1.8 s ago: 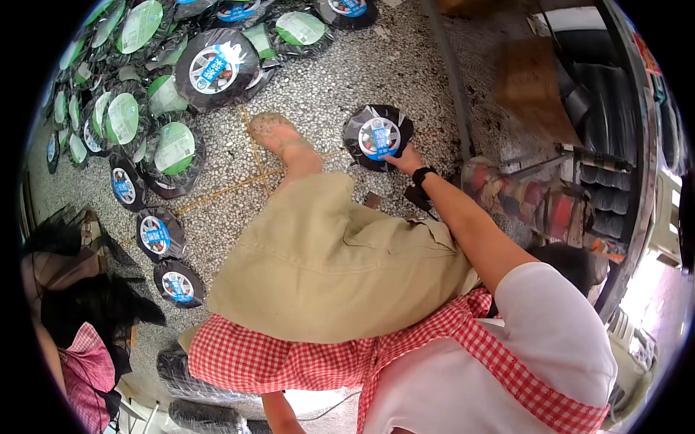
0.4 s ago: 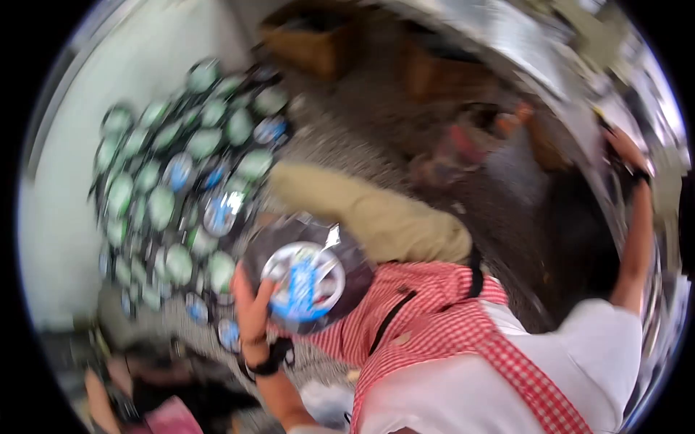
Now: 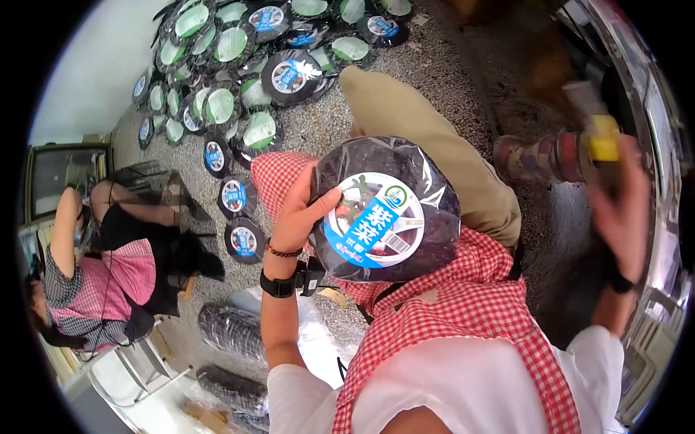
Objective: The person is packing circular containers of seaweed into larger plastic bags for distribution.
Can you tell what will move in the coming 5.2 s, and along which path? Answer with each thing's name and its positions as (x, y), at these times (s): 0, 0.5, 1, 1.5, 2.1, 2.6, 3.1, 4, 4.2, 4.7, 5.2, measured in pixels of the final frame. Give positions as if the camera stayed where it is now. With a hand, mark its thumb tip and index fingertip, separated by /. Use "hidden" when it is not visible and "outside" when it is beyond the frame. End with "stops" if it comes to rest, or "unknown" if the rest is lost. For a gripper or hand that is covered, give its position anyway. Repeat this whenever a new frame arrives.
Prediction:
round seaweed pack with blue label: (382, 212) (382, 214) (396, 174) (400, 197) (398, 200) (399, 200) (401, 199) (400, 193) (402, 189) (398, 192) (397, 203)
yellow and black utility knife: (601, 136) (448, 146) (454, 141) (442, 145) (441, 145) (444, 147) (441, 150) (429, 150) (436, 152) (439, 134) (400, 137)
left hand: (338, 186)/(336, 159) (346, 189)/(334, 161) (372, 147)/(369, 115) (392, 156)/(394, 139) (395, 160)/(399, 146) (398, 162)/(402, 147) (396, 160)/(399, 147) (396, 159)/(399, 144) (400, 158)/(407, 143) (397, 159)/(404, 140) (399, 162)/(398, 134)
right hand: (601, 172)/(613, 131) (460, 150)/(436, 126) (466, 151)/(446, 136) (457, 158)/(435, 146) (463, 153)/(429, 145) (467, 158)/(433, 147) (464, 162)/(431, 149) (449, 162)/(427, 151) (453, 160)/(428, 149) (445, 154)/(424, 122) (408, 157)/(398, 127)

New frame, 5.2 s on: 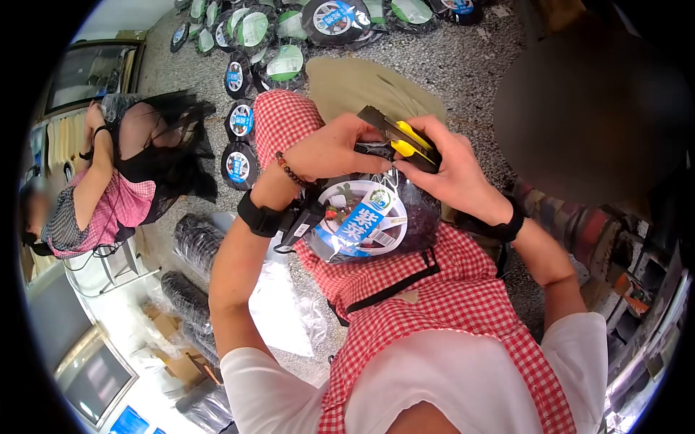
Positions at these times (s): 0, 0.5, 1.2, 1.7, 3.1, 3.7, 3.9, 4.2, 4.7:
round seaweed pack with blue label: (369, 210) (363, 205) (437, 124) hidden hidden hidden hidden hidden hidden
clear plastic bag: hidden hidden (308, 310) (308, 310) (308, 310) (302, 310) (262, 290) (160, 162) outside
stack of flat plastic bags: (277, 298) (277, 298) (277, 298) (247, 278) (213, 246) (178, 261) stops
left hand: (389, 166)/(404, 132) (359, 189)/(378, 157) (244, 152)/(256, 125) (259, 231)/(252, 231) (261, 196)/(253, 203) (311, 288)/(313, 291) (257, 260)/(251, 267) (144, 156)/(136, 156) (172, 21)/(174, 21)

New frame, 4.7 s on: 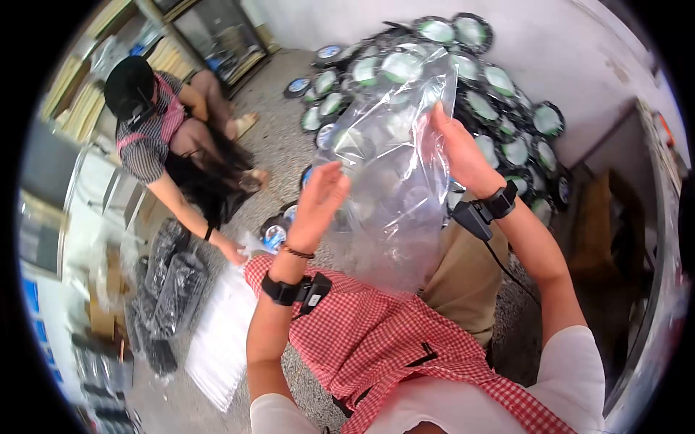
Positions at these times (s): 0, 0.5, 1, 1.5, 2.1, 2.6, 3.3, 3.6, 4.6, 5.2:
clear plastic bag: (391, 179) (467, 229) (452, 241) (378, 240) (372, 254) (454, 240) (492, 264) (463, 261) (366, 246) (373, 234)
left hand: (343, 174)/(338, 157) (418, 164)/(420, 171) (355, 145)/(361, 159) (287, 186)/(294, 195) (386, 249)/(388, 249) (333, 224)/(336, 221) (428, 247)/(435, 246) (378, 223)/(382, 223) (391, 296)/(365, 298) (403, 275)/(390, 281)
right hand: (437, 104)/(418, 131) (535, 172)/(513, 184) (582, 206)/(533, 172) (446, 200)/(442, 211) (395, 255)/(406, 250) (597, 248)/(597, 237) (612, 292)/(615, 289) (617, 265)/(613, 252) (388, 282)/(388, 285) (402, 261)/(400, 264)

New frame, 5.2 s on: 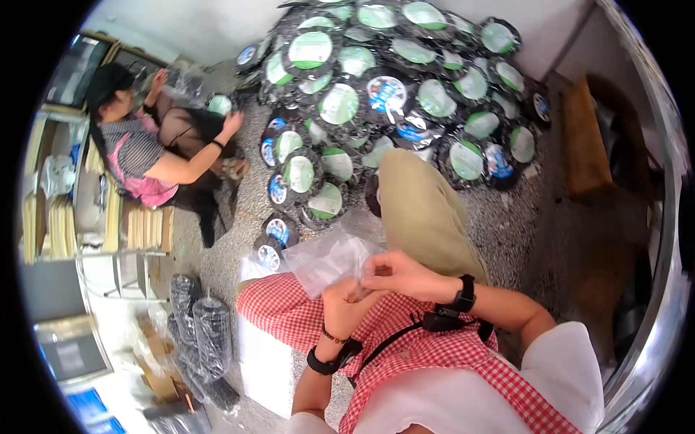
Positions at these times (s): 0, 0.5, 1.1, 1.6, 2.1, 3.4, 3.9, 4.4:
clear plastic bag: (331, 255) (374, 237) (324, 232) (331, 247) (334, 245) (336, 246) (340, 243) (313, 317)
bunch of green-label seaweed packs: (377, 17) (377, 17) (418, 4) (376, 8) outside (399, 297) (395, 293) (285, 215)
left hand: (373, 286)/(363, 297) (299, 287)/(313, 271) (280, 254)/(291, 255) (289, 272)/(303, 272) (294, 265)/(306, 265) (369, 312)/(347, 296) (359, 303)/(337, 279) (288, 341)/(238, 316)
right hand: (363, 279)/(366, 279) (429, 177)/(429, 195) (431, 13)/(438, 20) (394, 8)/(406, 4) (467, 1)/(471, 5) (449, 318)/(426, 246) (437, 289)/(427, 259) (358, 251)/(347, 231)

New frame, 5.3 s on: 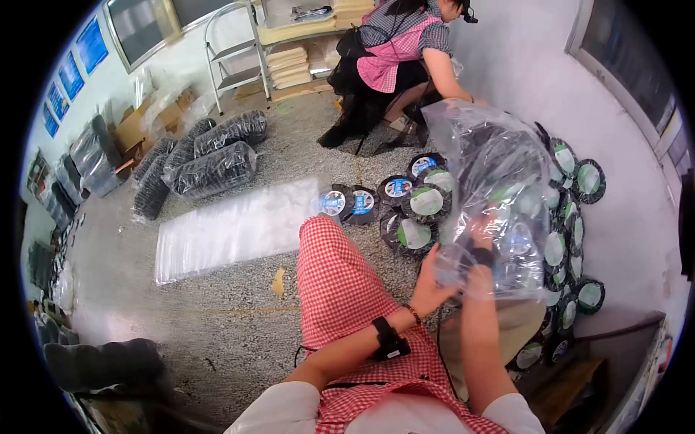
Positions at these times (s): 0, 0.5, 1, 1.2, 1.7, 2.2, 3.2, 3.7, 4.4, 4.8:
clear plastic bag: (491, 201) (493, 261) (434, 331) (427, 317) (447, 291) (448, 284) (449, 272) (465, 270) (448, 297) (454, 293)
bunch of green-label seaweed packs: (497, 174) (485, 201) (413, 306) (407, 299) (426, 291) (426, 291) (426, 291) (426, 291) hidden hidden
bunch of green-label seaweed packs: (495, 209) (495, 209) (495, 209) (495, 209) (493, 211) (516, 175) (492, 191) (553, 207) (422, 292) (422, 295)
left hand: (452, 284)/(437, 250) (459, 374)/(443, 379) (444, 342)/(444, 343) (419, 316)/(425, 312) (430, 284)/(425, 278) (422, 286)/(424, 283) (422, 280)/(437, 266) (427, 255)/(440, 249) (466, 344)/(494, 303) (468, 366)/(514, 325)
right hand: (473, 212)/(483, 200) (468, 220)/(470, 218) (423, 296)/(425, 289) (418, 308)/(418, 305) (506, 221)/(520, 235) (526, 183)/(534, 180) (513, 196)/(517, 194) (554, 239)/(553, 229) (441, 301)/(433, 294) (426, 290)/(424, 282)

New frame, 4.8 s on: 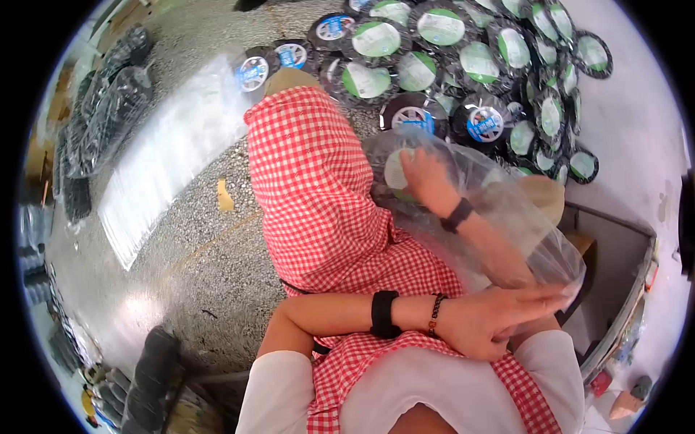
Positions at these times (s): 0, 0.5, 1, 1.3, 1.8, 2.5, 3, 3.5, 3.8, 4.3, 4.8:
clear plastic bag: (472, 212) (456, 142) (441, 117) (450, 113) (449, 122) (452, 114) (428, 102) (459, 211) (521, 236) (509, 244) (458, 200)
bunch of green-label seaweed packs: (402, 170) (392, 157) (392, 157) (392, 157) (392, 157) (392, 157) hidden hidden hidden hidden hidden
round seaweed pack with blue and green labels: (483, 123) (483, 123) (488, 117) (396, 117) (448, 118) (446, 63) (497, 26) (436, 172) (496, 173) (430, 193) (520, 171)
left hand: (499, 339)/(564, 292) (406, 163)/(443, 96) (401, 132)/(418, 87) (415, 133)/(442, 100) (415, 150)/(445, 110) (420, 137)/(455, 102) (383, 99)/(382, 50) (397, 257)/(349, 60) (515, 295)/(556, 207) (525, 354)/(599, 292) (424, 255)/(427, 141)
right hand: (408, 166)/(404, 155) (573, 136)/(566, 137) (504, 127)/(507, 121) (421, 115)/(422, 105) (457, 147)/(455, 136) (471, 59)/(471, 55) (535, 36)/(530, 37) (502, 173)/(511, 161) (525, 222)/(530, 215) (435, 182)/(420, 151) (531, 264)/(524, 256)

